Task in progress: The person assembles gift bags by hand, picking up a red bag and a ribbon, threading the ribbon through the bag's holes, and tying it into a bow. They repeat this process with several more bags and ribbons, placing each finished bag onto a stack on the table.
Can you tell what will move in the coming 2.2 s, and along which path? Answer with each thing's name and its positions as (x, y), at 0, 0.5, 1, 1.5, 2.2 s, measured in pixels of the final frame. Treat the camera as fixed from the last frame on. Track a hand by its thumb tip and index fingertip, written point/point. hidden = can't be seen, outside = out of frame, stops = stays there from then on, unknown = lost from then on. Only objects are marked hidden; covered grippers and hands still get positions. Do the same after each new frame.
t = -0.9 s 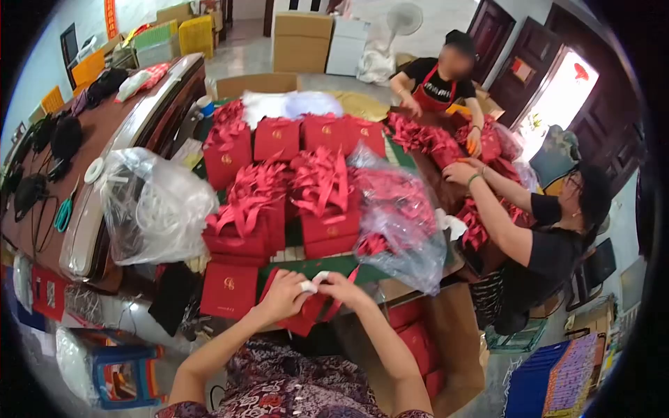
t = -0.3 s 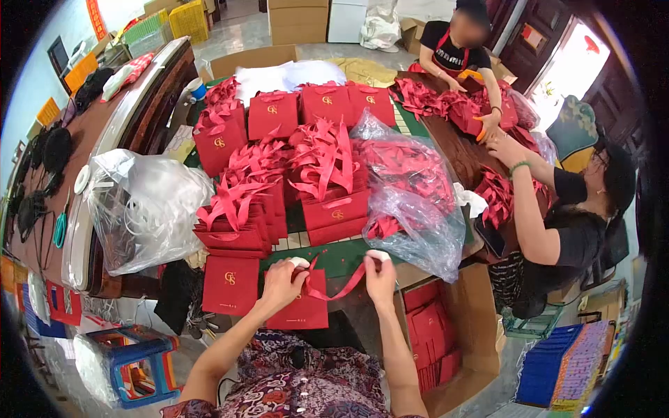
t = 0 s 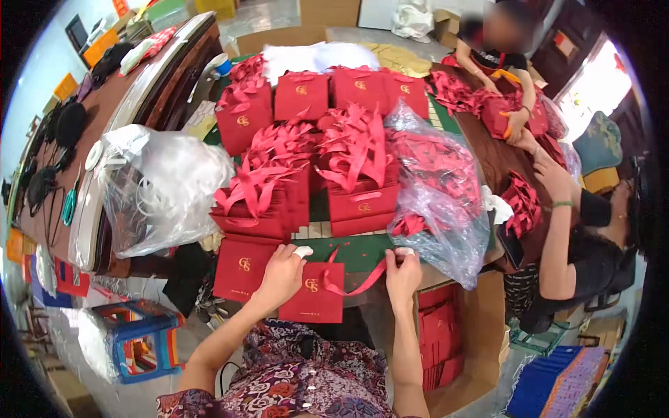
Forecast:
red paper gift bag with gold logo: (313, 294) (315, 298) (321, 297) (323, 301) (331, 296)
red ribbon: (355, 291) (338, 290) (335, 292) (339, 294) hidden
left hand: (303, 264)/(307, 253) (306, 277)/(307, 264) (308, 275)/(308, 271) (314, 275)/(318, 276) (319, 280)/(320, 274)
right hand: (392, 252)/(397, 253) (327, 283)/(327, 277) (325, 286)/(327, 280) (328, 288)/(330, 283) (321, 283)/(326, 282)

